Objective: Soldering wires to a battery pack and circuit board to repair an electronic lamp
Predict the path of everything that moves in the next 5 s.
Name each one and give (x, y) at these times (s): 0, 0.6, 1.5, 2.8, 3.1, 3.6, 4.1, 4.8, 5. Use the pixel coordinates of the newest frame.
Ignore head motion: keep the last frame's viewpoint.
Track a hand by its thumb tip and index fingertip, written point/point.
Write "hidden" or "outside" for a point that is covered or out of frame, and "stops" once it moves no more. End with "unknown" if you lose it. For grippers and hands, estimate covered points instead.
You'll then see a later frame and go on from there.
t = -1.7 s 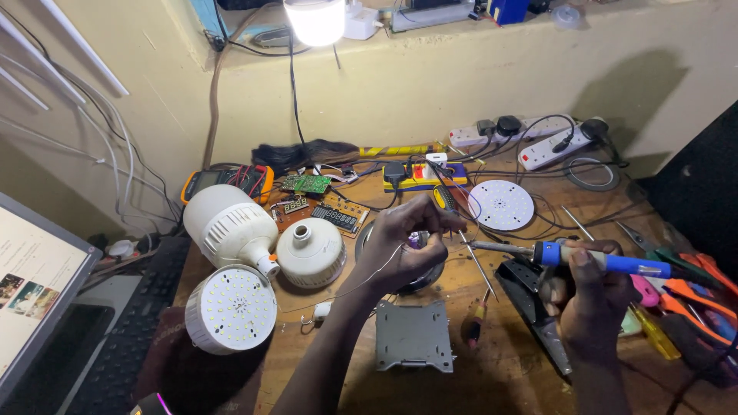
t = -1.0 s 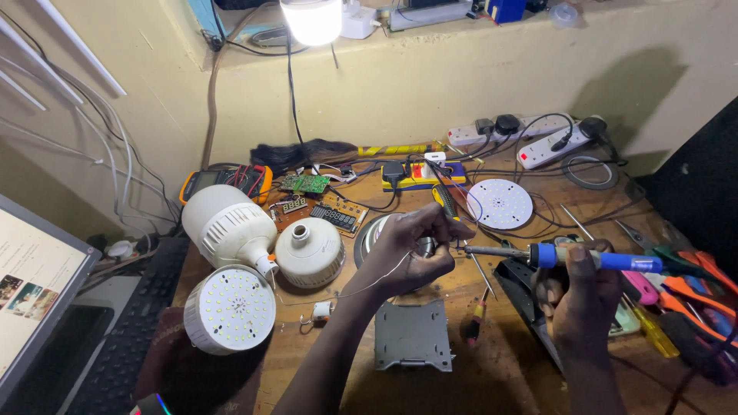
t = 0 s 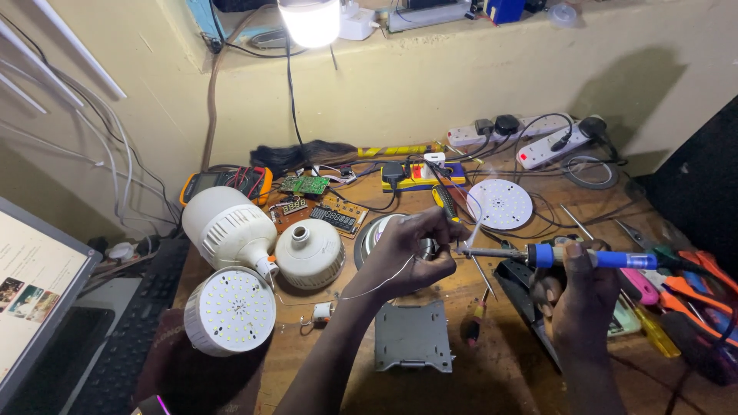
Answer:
left hand: (446, 258)/(442, 250) (446, 257)/(442, 249) (448, 257)/(444, 253) (449, 262)/(447, 256) (451, 263)/(448, 258) (454, 265)/(454, 259) stops
right hand: (569, 241)/(559, 264) (572, 241)/(564, 261) (572, 239)/(563, 265) (579, 239)/(567, 261) (577, 239)/(571, 268) stops

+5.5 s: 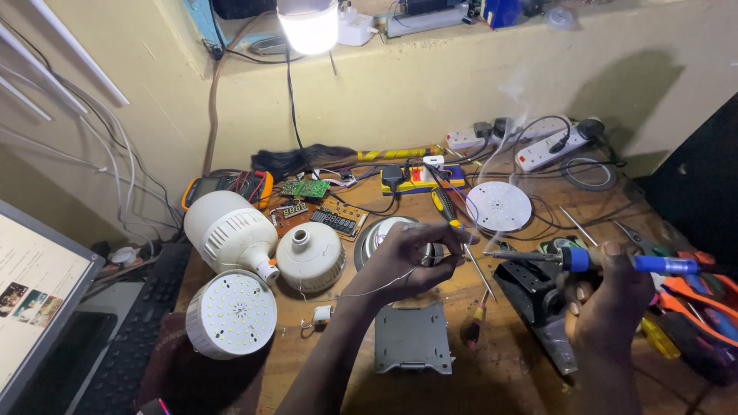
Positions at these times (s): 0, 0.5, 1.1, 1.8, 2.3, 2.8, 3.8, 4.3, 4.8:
blue soldering iron: (597, 261) (650, 278) (681, 315) (583, 333) (579, 341) stops
silver solder wire: (394, 279) (392, 278) (407, 283) (403, 290) (406, 294) (389, 276) (314, 320) (307, 295) (307, 295)
thin insulated lead wire: (474, 213) (473, 211) (479, 210) (469, 209) (473, 212) (472, 215) (419, 266) (411, 276) (419, 269)
left hand: (455, 265)/(457, 263) (458, 258)/(454, 256) (457, 258)/(454, 254) (467, 251)/(463, 244) (469, 257)/(471, 253) (469, 246)/(467, 239) (363, 310)/(356, 306) (380, 290)/(373, 310) (419, 275)/(419, 269)
right hand: (611, 244)/(595, 269) (669, 266)/(635, 284) (695, 306)/(698, 307) (559, 318)/(541, 344) (499, 249)/(498, 254) (477, 248)/(484, 214) (427, 253)/(429, 249) (434, 252)/(431, 250) (426, 273)/(423, 261)

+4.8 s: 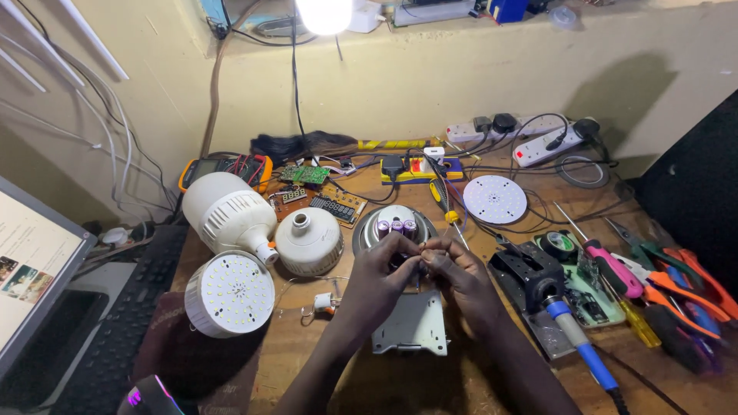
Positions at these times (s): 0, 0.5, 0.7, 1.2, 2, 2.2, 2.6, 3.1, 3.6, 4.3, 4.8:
blue soldering iron: (567, 324) (567, 324) (577, 323) (609, 306) (574, 249) (490, 244) (478, 249) stops
thin insulated lead wire: (420, 252) (405, 239) (407, 238) (402, 238) (403, 233) stops
left hand: (420, 258)/(419, 252) (405, 240)/(410, 245) (407, 238)/(411, 244) (401, 239)/(404, 241) (401, 236)/(403, 244) (401, 236)/(402, 241) (400, 236)/(401, 243) stops
right hand: (426, 257)/(423, 246) (530, 334)/(523, 335) (552, 327)/(547, 326) (629, 305)/(619, 301) (574, 251)/(595, 249) (488, 248)/(506, 242) (476, 256)/(494, 249) (482, 250)/(496, 244) stops

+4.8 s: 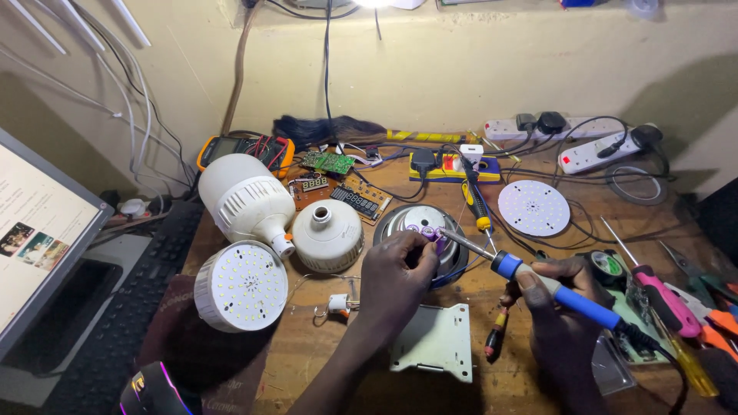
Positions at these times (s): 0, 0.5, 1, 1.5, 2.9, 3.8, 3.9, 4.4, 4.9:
left hand: (432, 248)/(428, 258) (432, 249)/(429, 259) (433, 248)/(430, 258) (432, 249)/(429, 258) (430, 249)/(427, 258) (435, 238)/(437, 252) (435, 236)/(436, 250) stops
right hand: (524, 275)/(539, 272) (525, 272)/(540, 270) (529, 268)/(540, 270) (540, 262)/(550, 269) (517, 283)/(534, 279) (535, 270)/(547, 267) (536, 270)/(547, 267) (529, 271)/(541, 268) (527, 272)/(540, 267)

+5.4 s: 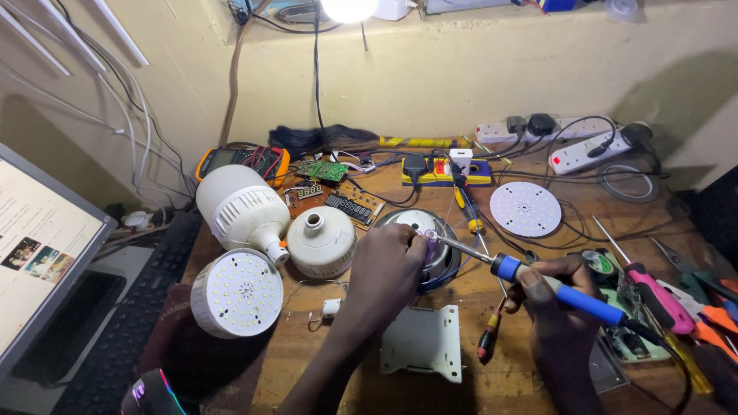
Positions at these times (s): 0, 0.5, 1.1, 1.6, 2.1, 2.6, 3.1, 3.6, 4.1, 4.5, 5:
blue soldering iron: (530, 278) (524, 278) (528, 283) (523, 280) (517, 285) (528, 283) (529, 282) (523, 282) (519, 283) (516, 287) (513, 288)
left hand: (424, 233)/(414, 264) (424, 232)/(417, 263) (420, 235)/(418, 263) (421, 236)/(418, 265) (422, 235)/(414, 265) (423, 237)/(412, 266) (416, 242)/(418, 245) (419, 243)/(418, 241) stops
right hand: (526, 273)/(539, 272) (519, 274)/(529, 270) (522, 278)/(535, 275) (517, 276)/(529, 273) (509, 283)/(524, 280) (520, 278)/(536, 276) (521, 276)/(538, 275) (514, 279)/(531, 277) (511, 279)/(527, 277) (509, 285)/(527, 281) (507, 286)/(525, 282)

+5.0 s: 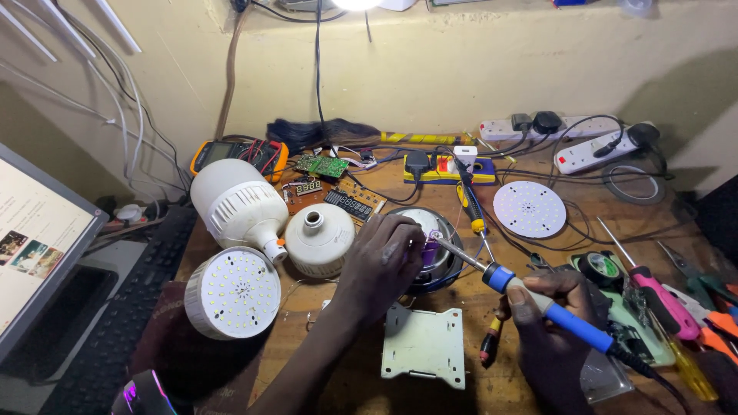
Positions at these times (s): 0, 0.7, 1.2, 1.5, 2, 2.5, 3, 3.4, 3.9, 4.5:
right hand: (515, 291)/(533, 287) (525, 285)/(544, 284) (526, 284)/(544, 283) (516, 289)/(537, 285) (513, 291)/(530, 285) (526, 283)/(542, 283) (526, 282)/(542, 281) (528, 283)/(543, 282) (521, 287)/(538, 283) (516, 286)/(533, 283)

